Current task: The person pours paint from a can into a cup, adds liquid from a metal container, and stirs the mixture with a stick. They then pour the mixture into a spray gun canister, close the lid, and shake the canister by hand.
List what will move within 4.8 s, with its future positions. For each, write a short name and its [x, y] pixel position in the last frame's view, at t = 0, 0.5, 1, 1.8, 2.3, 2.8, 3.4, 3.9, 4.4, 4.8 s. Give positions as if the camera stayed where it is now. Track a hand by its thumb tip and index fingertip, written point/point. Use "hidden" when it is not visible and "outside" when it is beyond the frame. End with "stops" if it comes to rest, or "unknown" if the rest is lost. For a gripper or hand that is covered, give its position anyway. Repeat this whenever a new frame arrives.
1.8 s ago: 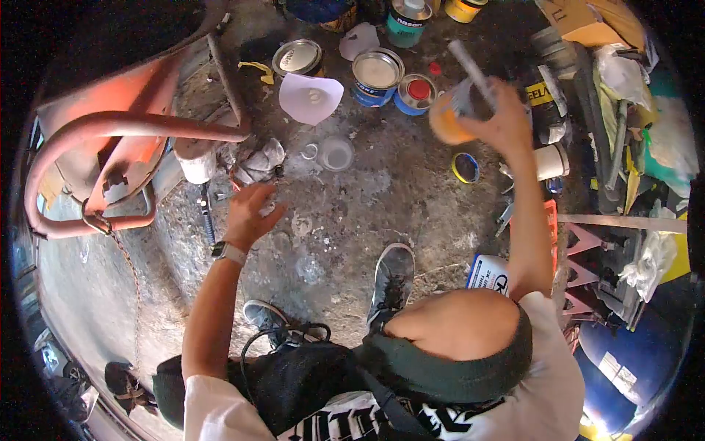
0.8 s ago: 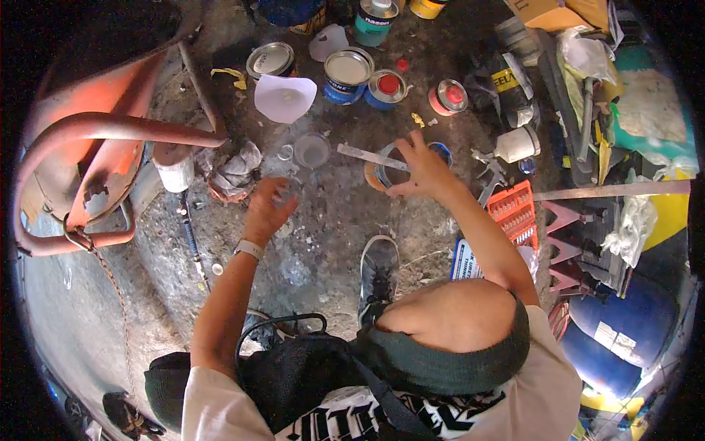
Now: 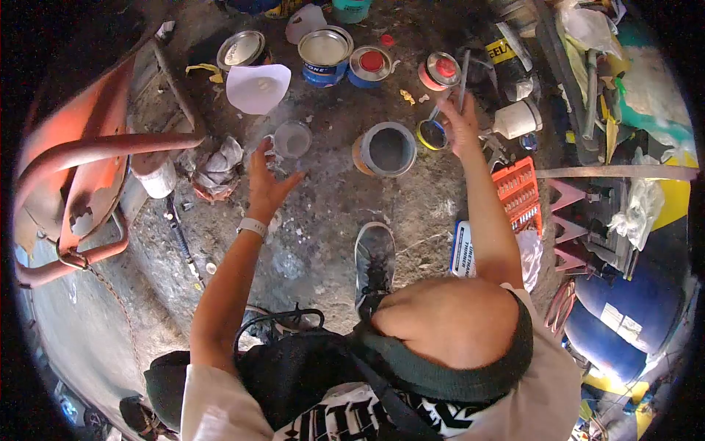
orange paint can: [384, 151] [384, 151] [384, 151] [384, 151] [385, 145] [351, 152] [346, 158] [349, 157] stops
round metal paint can lid: [433, 131] [422, 118] [422, 118] [422, 118] [422, 118] hidden hidden hidden hidden hidden
flat metal stirring stick: [464, 80] [459, 119] [438, 143] [404, 199] stops
clear plastic mixing cup: [292, 140] [291, 140] [294, 154] [284, 165] [296, 172] [301, 168] [306, 173] [315, 168] stops
left hand: [300, 175]/[269, 139] [304, 152]/[280, 128] [313, 162]/[290, 134] [302, 173]/[278, 148] [315, 182]/[290, 155] [318, 181]/[297, 151] [324, 187]/[302, 152] [329, 182]/[311, 148] [335, 181]/[315, 145] [336, 180]/[316, 145]
right hand: [437, 100]/[451, 90] [436, 135]/[455, 128] [430, 158]/[445, 152] [451, 160]/[465, 146] [362, 172]/[395, 127] [361, 181]/[361, 118] [366, 190]/[340, 125] [373, 183]/[338, 125] [380, 185]/[345, 121] [379, 180]/[342, 121]

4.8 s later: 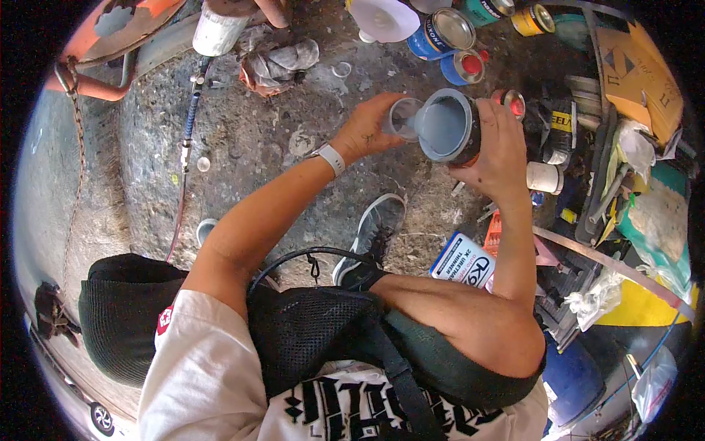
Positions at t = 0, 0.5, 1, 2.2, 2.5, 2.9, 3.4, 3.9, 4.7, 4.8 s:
orange paint can: [449, 128] [449, 128] [448, 127] [451, 130] [448, 129] [446, 128] [450, 126] [454, 127] [477, 134] [480, 138]
right hand: [458, 162]/[477, 99] [455, 168]/[477, 101] [453, 166]/[475, 99] [445, 164]/[481, 110] [444, 165]/[477, 106] [452, 161]/[476, 100] [456, 161]/[478, 99] [457, 163]/[483, 101] [450, 163]/[496, 117] [455, 168]/[499, 123]

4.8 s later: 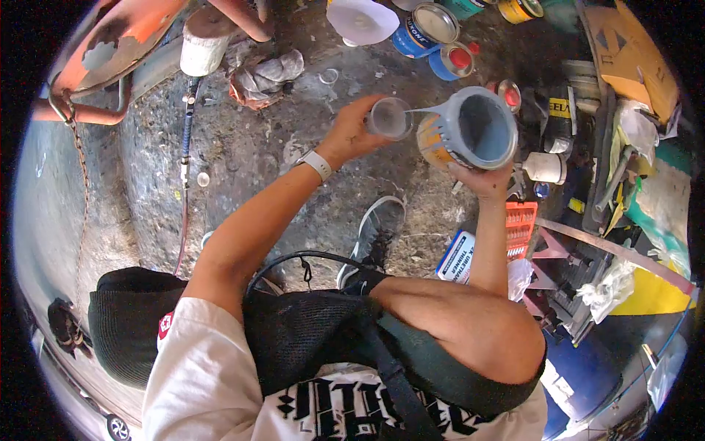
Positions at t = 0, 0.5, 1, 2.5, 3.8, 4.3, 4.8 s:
orange paint can: [468, 131] [503, 106] [431, 89] [467, 101] [520, 43] stops
round metal paint can lid: hidden hidden [486, 131] [486, 131] [476, 123] [475, 103] [448, 85]
clear plastic mixing cup: [389, 119] [382, 116] [344, 111] [343, 121] [379, 100] stops
left hand: [393, 138]/[389, 100] [385, 136]/[380, 99] [349, 129]/[342, 98] [347, 133]/[337, 106] [346, 142]/[337, 101] [368, 131]/[355, 90] [368, 126]/[356, 86]
right hand: [445, 164]/[488, 114] [491, 120]/[515, 96] [405, 101]/[452, 89] [440, 108]/[490, 102] [461, 134]/[483, 107] [448, 113]/[478, 89] [416, 101]/[453, 95]

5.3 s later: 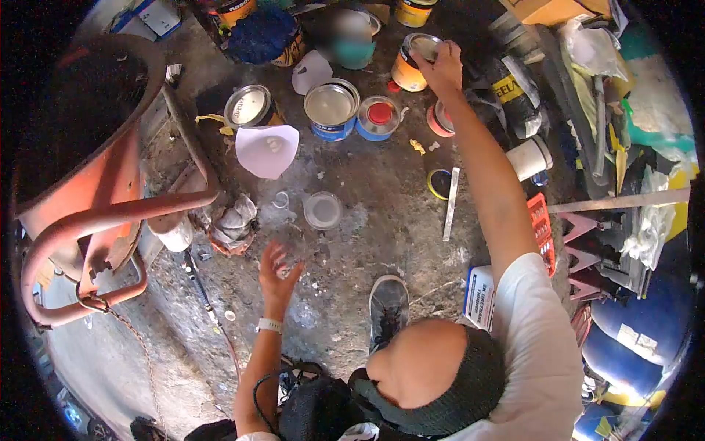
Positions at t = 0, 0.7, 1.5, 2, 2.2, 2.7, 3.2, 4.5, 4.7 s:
round metal paint can lid: [423, 49] [419, 46] [410, 39] [404, 34] stops
white cloth rag: [531, 308] [531, 308] [531, 308] [531, 308] [536, 296] [402, 300] [325, 281] [320, 270] [324, 271]
rectangular K92 thinner can: [480, 298] [480, 298] [480, 298] [480, 298] [480, 298] [480, 298] [480, 298] [388, 184] [383, 186]
left hand: [301, 267]/[274, 242] [295, 261]/[270, 239] [309, 250]/[284, 220] [307, 242]/[277, 213] [296, 241]/[264, 219] [403, 300]/[409, 280] [323, 264]/[328, 267] [312, 229]/[313, 228] [311, 229]/[312, 227]
right hand: [409, 54]/[435, 43] [400, 60]/[418, 43] [401, 131]/[423, 116] [495, 347]/[520, 343] [529, 317]/[548, 305] [400, 321]/[409, 289] [454, 338]/[479, 309] [396, 228]/[364, 158] [389, 226]/[351, 162]

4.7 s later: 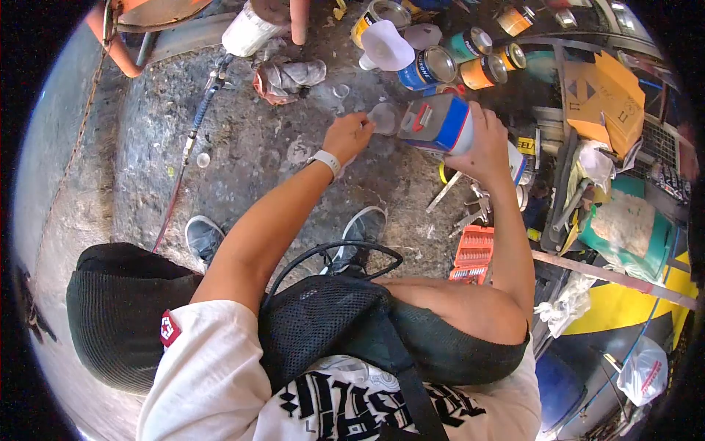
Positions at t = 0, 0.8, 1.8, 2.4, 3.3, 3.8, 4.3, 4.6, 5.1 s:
white cloth rag: [344, 168] [346, 166] [330, 167] [391, 196] [478, 232] [506, 281] [480, 274] [480, 274] hidden
rectangular K92 thinner can: [457, 132] [458, 133] [454, 152] [462, 262] [436, 258] stops
left hand: [372, 124]/[365, 126] [372, 125]/[367, 125] [355, 129]/[349, 136] [418, 176]/[417, 174] [505, 223]/[507, 215] [483, 117]/[492, 102] unknown
right hand: [452, 156]/[472, 102] [450, 152]/[466, 96] [460, 179]/[502, 146] [457, 276]/[482, 287] [436, 302]/[435, 294] [504, 302]/[514, 296] [520, 176]/[540, 158] [480, 56]/[494, 45] [488, 40]/[509, 36]

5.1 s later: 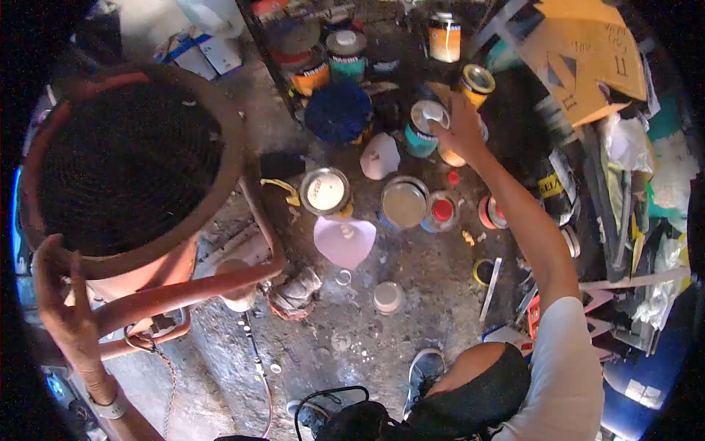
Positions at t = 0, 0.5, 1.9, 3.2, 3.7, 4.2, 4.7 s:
small red can with red cap: [492, 212] [492, 212] [492, 212] [492, 212] [499, 209] [488, 239] [381, 352]
left hand: [69, 265]/[55, 238] [76, 252]/[57, 235] [82, 253]/[63, 228] [87, 242]/[67, 222] [82, 240]/[64, 220] [175, 300]/[153, 272] [374, 377]/[399, 360]
right hand: [430, 120]/[446, 91] [343, 14]/outside [438, 217]/[449, 192] [476, 249]/[474, 241] [481, 217]/[515, 205] [466, 257]/[514, 225] [376, 381]/[406, 346]

